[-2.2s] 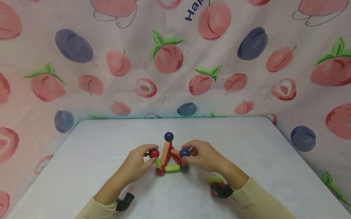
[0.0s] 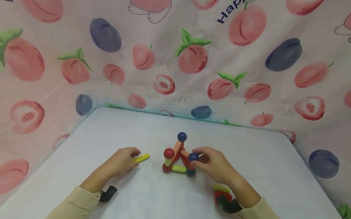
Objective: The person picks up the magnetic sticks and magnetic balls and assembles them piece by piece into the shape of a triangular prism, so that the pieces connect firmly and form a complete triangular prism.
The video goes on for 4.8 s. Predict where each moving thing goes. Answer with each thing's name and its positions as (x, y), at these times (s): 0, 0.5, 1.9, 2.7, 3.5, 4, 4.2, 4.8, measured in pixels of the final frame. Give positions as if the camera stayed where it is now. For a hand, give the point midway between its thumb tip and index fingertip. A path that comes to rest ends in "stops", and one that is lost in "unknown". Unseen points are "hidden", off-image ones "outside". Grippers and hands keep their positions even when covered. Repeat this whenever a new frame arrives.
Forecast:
long yellow magnetic stick: (140, 159) (143, 160) (181, 155) (190, 162) (188, 164) stops
left hand: (141, 160) (139, 162) (169, 150) (183, 159) (185, 161) (186, 162) (186, 163) (181, 162)

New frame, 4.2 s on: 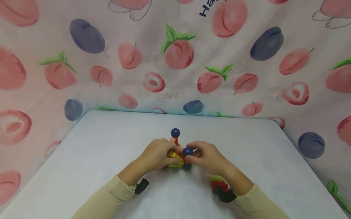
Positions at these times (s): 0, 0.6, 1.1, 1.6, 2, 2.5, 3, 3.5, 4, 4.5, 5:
long yellow magnetic stick: (177, 158) (176, 159) (176, 159) (176, 159) (175, 160) (171, 159) (171, 159) (170, 158) (166, 156) (165, 151) (169, 146)
left hand: (180, 158) (175, 157) (174, 155) (167, 152) (166, 150) (164, 146) (164, 145) (164, 144) (164, 142) (169, 150) (168, 156)
right hand: (187, 152) (186, 153) (186, 153) (187, 153) (186, 155) (183, 159) (189, 138) (185, 137) (186, 143) (187, 145) (189, 146)

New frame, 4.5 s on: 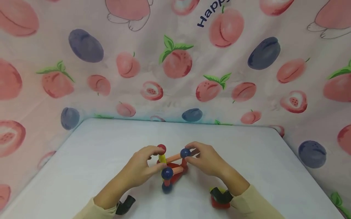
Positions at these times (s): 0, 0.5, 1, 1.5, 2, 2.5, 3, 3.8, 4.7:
long yellow magnetic stick: (163, 160) (168, 156) (170, 155) stops
short lime-green magnetic stick: (218, 190) (218, 190) (218, 190) (218, 190) (217, 191) (216, 190) (214, 183) (187, 161) (176, 160)
right hand: (185, 153) (188, 155) (197, 163) (216, 184) (218, 189) (218, 189) (213, 183) (187, 161) (176, 161)

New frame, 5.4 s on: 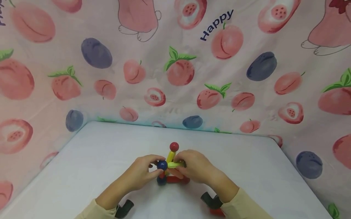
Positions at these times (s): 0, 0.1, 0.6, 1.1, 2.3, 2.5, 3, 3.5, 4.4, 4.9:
long yellow magnetic stick: (171, 158) (171, 157) (172, 157) (173, 158) (175, 157) (175, 157) stops
short lime-green magnetic stick: (175, 165) (175, 165) (175, 165) (168, 164) (165, 154) (167, 153) (169, 150) stops
short red magnetic stick: (218, 203) (218, 203) (218, 203) (218, 203) (218, 203) (218, 203) (218, 203) (218, 203) (217, 196) (211, 183)
left hand: (166, 165) (166, 165) (165, 164) (161, 156) (172, 168) (166, 163) (165, 160) stops
right hand: (175, 166) (175, 166) (181, 165) (180, 170) (184, 153) (185, 156) (200, 169) (220, 194) (217, 197) (210, 184)

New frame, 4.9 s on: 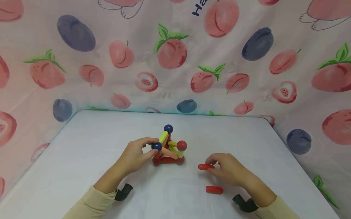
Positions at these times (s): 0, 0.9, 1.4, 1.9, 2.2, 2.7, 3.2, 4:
long yellow magnetic stick: (173, 144) (172, 143) hidden hidden hidden hidden (173, 143) (177, 151)
short red magnetic stick: (206, 167) (177, 147) (170, 146) (170, 147) (171, 147) (170, 146) (170, 146) (165, 147)
right hand: (206, 168) (179, 148) (171, 147) (171, 148) (171, 147) (171, 146) (179, 145) (182, 141)

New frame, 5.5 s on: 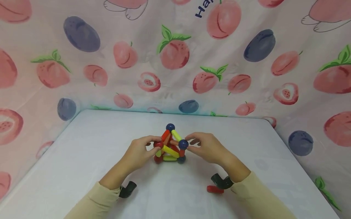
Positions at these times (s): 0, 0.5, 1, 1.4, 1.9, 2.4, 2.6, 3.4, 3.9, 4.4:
short red magnetic stick: (215, 190) (215, 190) (214, 190) (212, 183) (197, 162) (179, 146) (177, 145) (172, 144) stops
right hand: (187, 144) (205, 166) (212, 183) (209, 183) (195, 163) (179, 147) (175, 145) (169, 145) stops

